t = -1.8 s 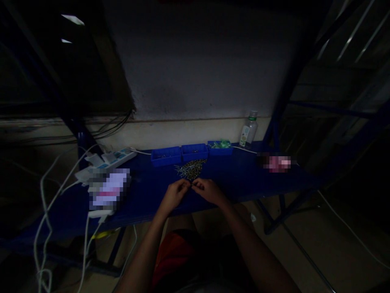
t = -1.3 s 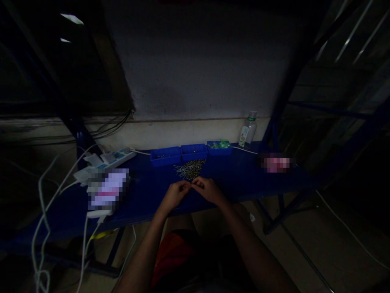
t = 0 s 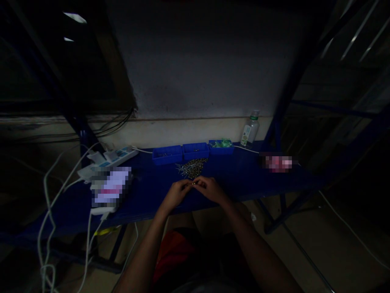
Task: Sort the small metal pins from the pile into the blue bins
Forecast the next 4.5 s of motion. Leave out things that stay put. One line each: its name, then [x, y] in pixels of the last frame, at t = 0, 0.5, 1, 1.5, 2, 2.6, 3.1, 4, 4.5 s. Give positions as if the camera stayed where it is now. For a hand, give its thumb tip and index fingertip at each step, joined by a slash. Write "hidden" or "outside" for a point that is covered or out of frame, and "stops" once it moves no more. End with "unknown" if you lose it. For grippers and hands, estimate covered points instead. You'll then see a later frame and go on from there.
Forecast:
small metal pin: [194, 183] [193, 184] [192, 183] [189, 151] hidden hidden hidden hidden hidden
small metal pin: hidden hidden hidden hidden hidden hidden [182, 174] [193, 181] [194, 183]
left hand: [193, 185]/[196, 186] [191, 186]/[193, 186] [190, 186]/[193, 185] [192, 156]/[190, 153] unknown

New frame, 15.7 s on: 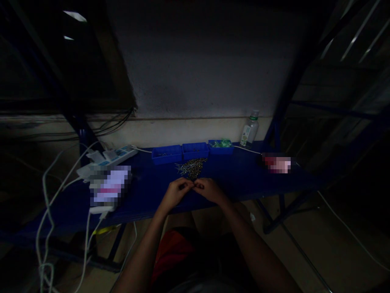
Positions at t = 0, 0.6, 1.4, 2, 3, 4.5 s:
left hand: [193, 185]/[194, 185] [192, 184]/[193, 185] [192, 186]/[194, 187] [192, 185]/[193, 186] [190, 182]/[191, 183] [182, 177]/[183, 172]
right hand: [194, 188]/[194, 189] [196, 182]/[194, 182] [194, 185]/[193, 184] [194, 185]/[193, 185] [195, 186]/[194, 185] [219, 166]/[215, 167]

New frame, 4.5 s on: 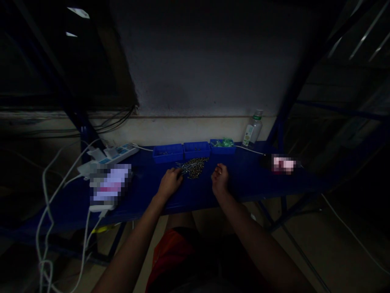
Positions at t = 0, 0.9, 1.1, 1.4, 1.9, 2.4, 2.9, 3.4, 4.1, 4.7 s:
small metal pin: hidden hidden hidden hidden [182, 173] [194, 178] stops
left hand: [182, 176]/[184, 172] [185, 179]/[187, 175] [185, 178]/[187, 172] [183, 177]/[185, 175] [183, 176]/[183, 177] [191, 179]/[193, 179] [193, 182]/[195, 183] stops
right hand: [221, 165]/[217, 167] [198, 181]/[195, 182] [197, 181]/[195, 182] [197, 181]/[195, 183] [198, 181]/[195, 183] [197, 180]/[195, 178] [196, 182]/[194, 182] [197, 181]/[195, 182] [196, 184]/[194, 185] [196, 181]/[194, 182]

